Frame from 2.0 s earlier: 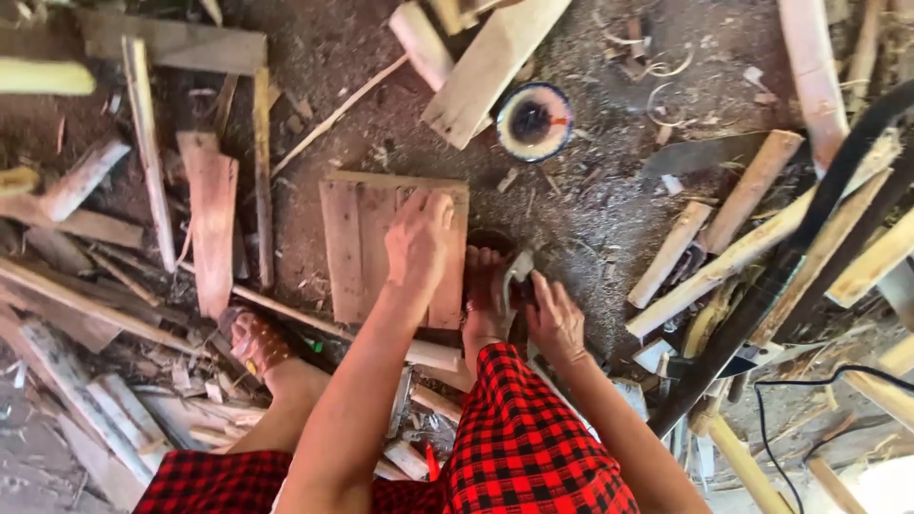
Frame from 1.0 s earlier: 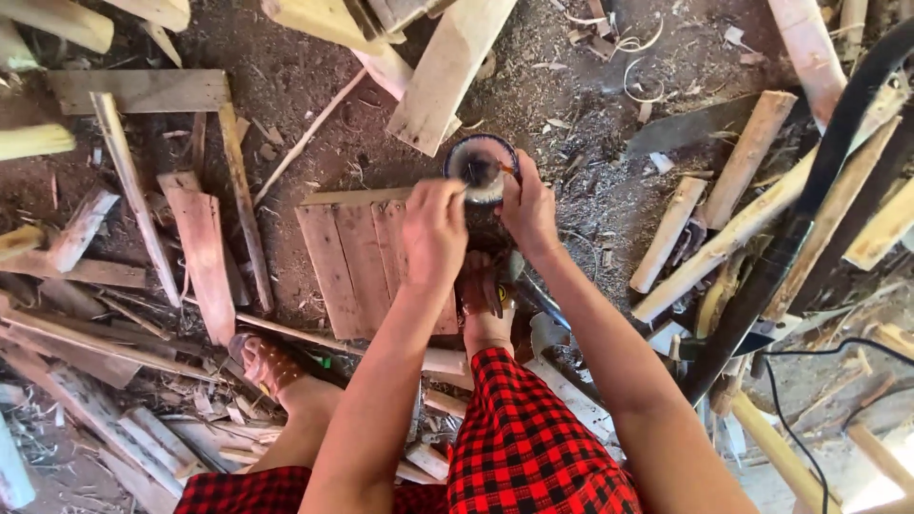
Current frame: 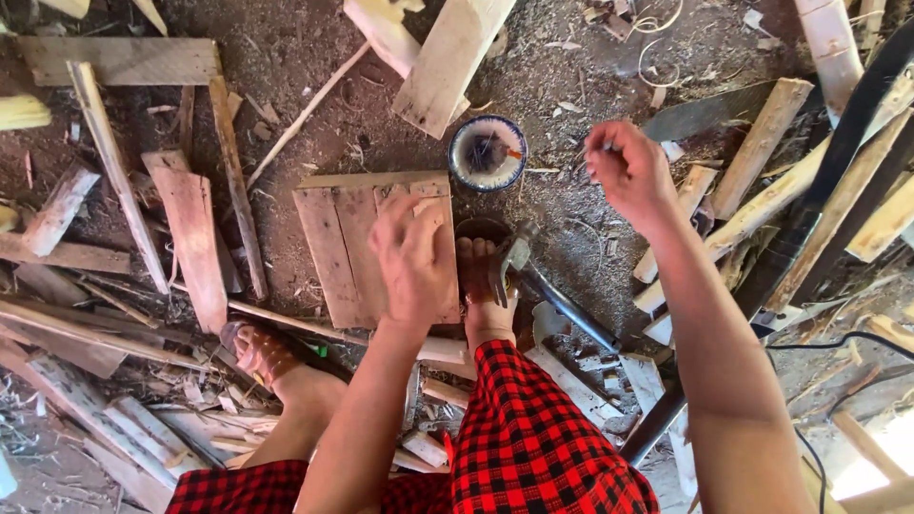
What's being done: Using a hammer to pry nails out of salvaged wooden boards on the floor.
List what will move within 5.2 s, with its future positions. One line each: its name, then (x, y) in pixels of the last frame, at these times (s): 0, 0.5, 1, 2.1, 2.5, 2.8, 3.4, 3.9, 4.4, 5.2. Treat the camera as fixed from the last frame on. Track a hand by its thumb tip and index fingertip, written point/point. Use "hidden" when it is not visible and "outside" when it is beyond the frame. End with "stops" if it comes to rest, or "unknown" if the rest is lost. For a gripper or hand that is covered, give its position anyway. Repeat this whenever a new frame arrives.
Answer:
blue-rimmed bowl of nails: (487, 153) (492, 152) (523, 115) (517, 104) stops
claw hammer: (523, 273) (523, 273) (523, 273) (523, 273) (522, 272) (522, 271) (521, 270) (511, 263) (464, 233) (453, 233)
small metal nail: hidden hidden hidden hidden (449, 259) (438, 244) (416, 214) (418, 214) hidden hidden
left hand: (444, 221)/(446, 206) (443, 235)/(446, 225) (437, 234)/(442, 228) (453, 273)/(456, 267) (443, 269)/(447, 262) (423, 247)/(429, 242) (413, 223)/(407, 217) (422, 228)/(408, 224) stops
right hand: (599, 151)/(590, 146) (543, 156)/(535, 145) (559, 121)/(544, 121) (461, 260)/(456, 259) (458, 251)/(453, 252) (460, 236)/(454, 223) (532, 288)/(538, 257) (501, 293)/(506, 251) (474, 256)/(470, 210) (465, 255)/(456, 210)

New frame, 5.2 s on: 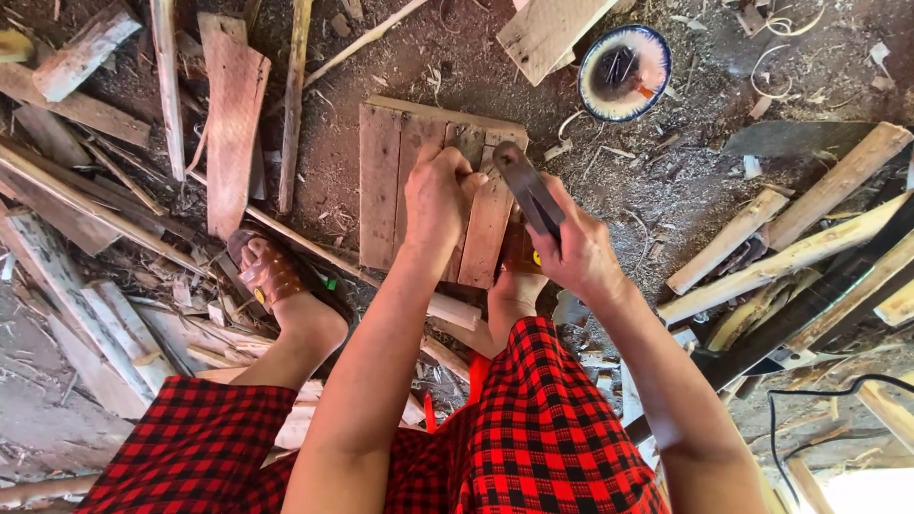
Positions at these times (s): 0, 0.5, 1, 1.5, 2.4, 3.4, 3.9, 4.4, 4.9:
claw hammer: (531, 194) (529, 192) (538, 217) (539, 214) (600, 218) (587, 231) (576, 220) (545, 217) (524, 206)
left hand: (486, 180)/(467, 177) (489, 186)/(473, 180) (485, 183)/(467, 179) (483, 188)/(467, 184) (500, 172)/(501, 190) (476, 156)/(483, 167) (487, 181)/(483, 165) (483, 184)/(469, 173) (478, 175)/(465, 168)
right hand: (530, 221)/(538, 170) (531, 221)/(539, 170) (538, 237)/(546, 189) (533, 244)/(533, 208) (565, 246)/(590, 207) (561, 260)/(583, 221) (553, 257)/(576, 216) (531, 254)/(551, 208) (513, 235)/(528, 184)

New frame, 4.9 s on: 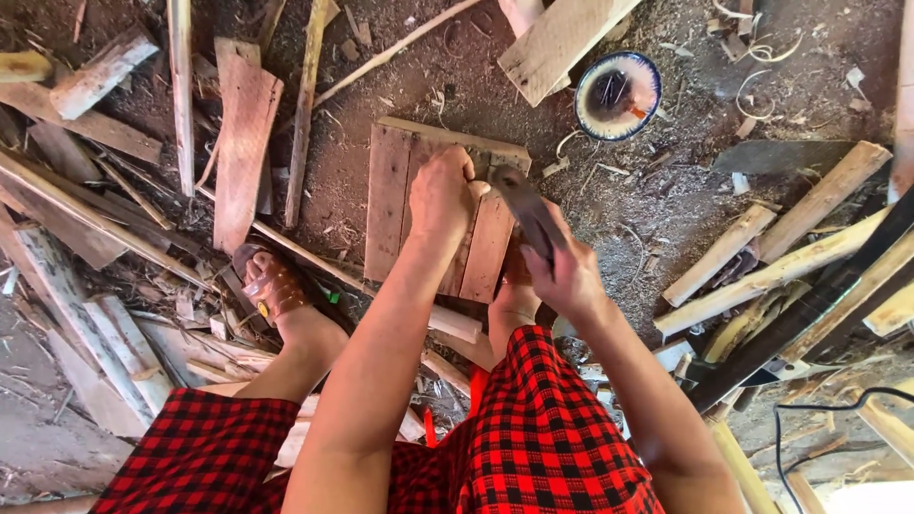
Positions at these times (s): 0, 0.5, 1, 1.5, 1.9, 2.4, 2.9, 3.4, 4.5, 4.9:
claw hammer: (530, 214) (547, 214) (553, 209) (567, 220) (557, 224) (564, 275) (576, 277) (571, 270) stops
left hand: (484, 188)/(471, 181) (484, 185)/(467, 179) (484, 186)/(469, 181) (479, 189)/(471, 181) (477, 194)/(474, 177) (501, 201)/(487, 199) (616, 121)/(611, 138) (516, 220)/(522, 214) (526, 223)/(519, 195) (524, 224)/(519, 194)
right hand: (518, 245)/(532, 195) (536, 245)/(546, 198) (542, 244)/(561, 194) (564, 255)/(560, 214) (546, 260)/(548, 238) (575, 290)/(579, 265) (587, 294)/(592, 265) (706, 163)/(709, 154) (654, 143)/(651, 134) (681, 126)/(650, 105)

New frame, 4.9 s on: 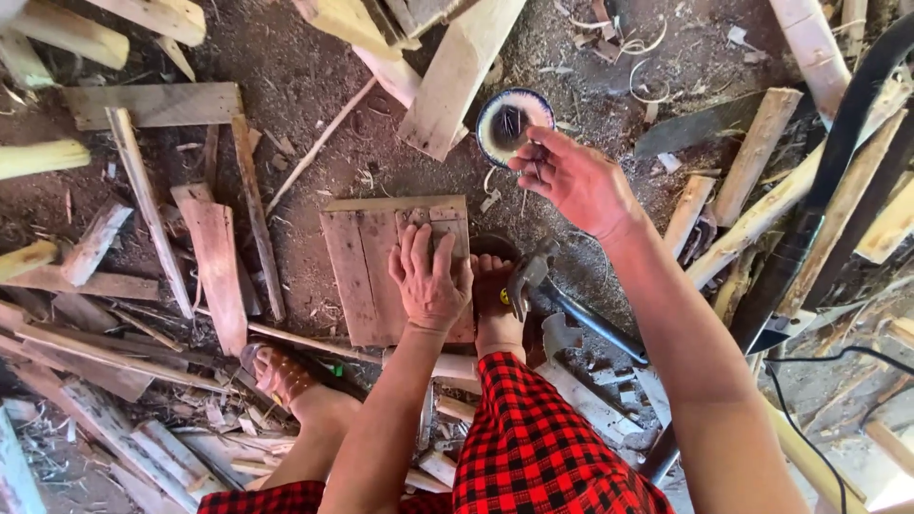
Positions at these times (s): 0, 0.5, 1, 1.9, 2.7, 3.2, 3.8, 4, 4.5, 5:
claw hammer: (538, 281) (538, 281) (538, 281) (538, 281) (538, 281) (538, 281) (538, 281) (538, 281) (558, 287) (538, 280)
left hand: (466, 258)/(450, 234) (466, 257)/(451, 233) (464, 256)/(451, 231) (463, 257)/(446, 233) (460, 260)/(448, 235) (451, 261)/(448, 244) (428, 267)/(430, 264) (427, 242)/(426, 241) (435, 243)/(419, 236) (431, 247)/(415, 237)
right hand: (560, 139)/(529, 129) (624, 104)/(614, 82) (599, 152)/(599, 151) (581, 131)/(574, 121) (626, 145)/(643, 141) (597, 192)/(588, 189) (474, 273)/(466, 246) (555, 299)/(556, 271) (545, 321)/(560, 305) (527, 321)/(540, 312)

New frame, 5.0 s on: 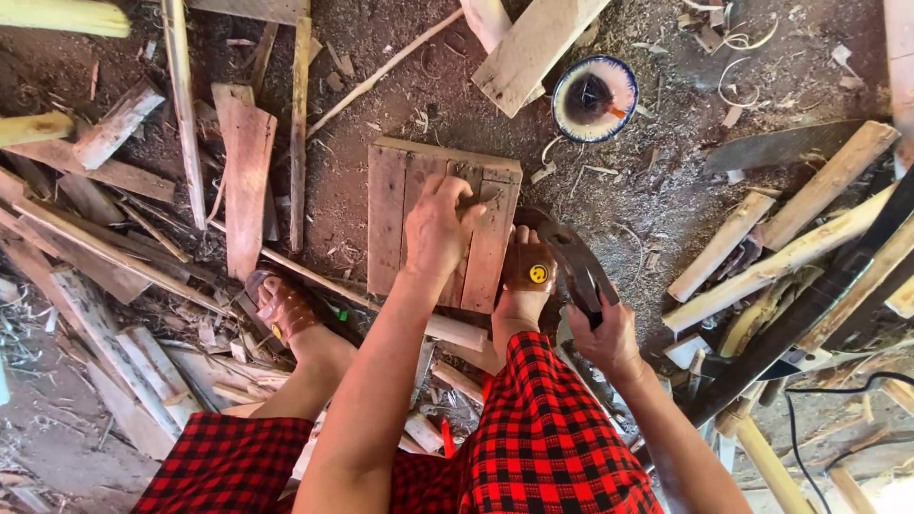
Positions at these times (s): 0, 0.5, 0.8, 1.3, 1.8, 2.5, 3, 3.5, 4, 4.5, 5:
claw hammer: (577, 267) (536, 238) (518, 230) (524, 221) (526, 234) (569, 224) (585, 232) (558, 229) (538, 224) (521, 217) (495, 211)
left hand: (481, 211)/(466, 198) (479, 204)/(464, 199) (477, 203)/(464, 197) (474, 205)/(460, 198) (477, 205)/(462, 196) (478, 212)/(463, 195) (498, 189)/(502, 198) (469, 194)/(470, 192) (462, 195)/(446, 195) stops
right hand: (561, 306)/(574, 299) (546, 267)/(554, 227) (524, 256)/(528, 213) (526, 251)/(534, 210) (530, 269)/(534, 226) (558, 265)/(575, 222) (563, 271)/(587, 229) (550, 272)/(568, 232) (538, 264)/(551, 222) (526, 253)/(541, 208) (509, 239)/(511, 197)

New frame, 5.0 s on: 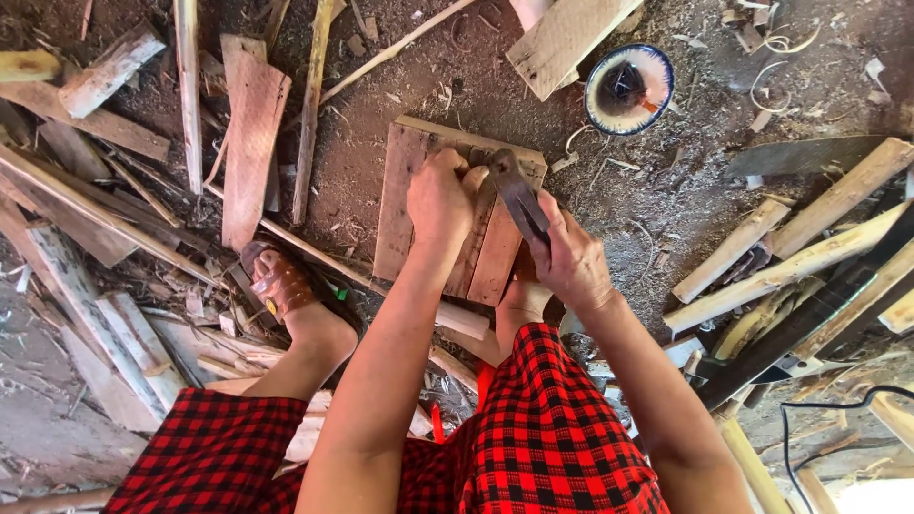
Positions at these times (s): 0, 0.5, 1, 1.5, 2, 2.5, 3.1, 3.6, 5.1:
claw hammer: (521, 200) (528, 194) (530, 204) (538, 217) (553, 216) (584, 220) (578, 226) (536, 226) (556, 220)
left hand: (485, 176)/(467, 177) (488, 175)/(468, 173) (488, 177)/(473, 180) (488, 178)/(471, 183) (490, 184)/(472, 184) (488, 183)/(489, 182) (496, 192)/(496, 187) (494, 193)/(489, 193) (488, 198)/(488, 195)
right hand: (532, 231)/(541, 187) (532, 226)/(545, 176) (543, 242)/(554, 194) (539, 247)/(550, 207) (555, 250)/(567, 208) (572, 267)/(596, 225) (568, 272)/(589, 233) (540, 252)/(550, 213) (548, 258)/(560, 231)

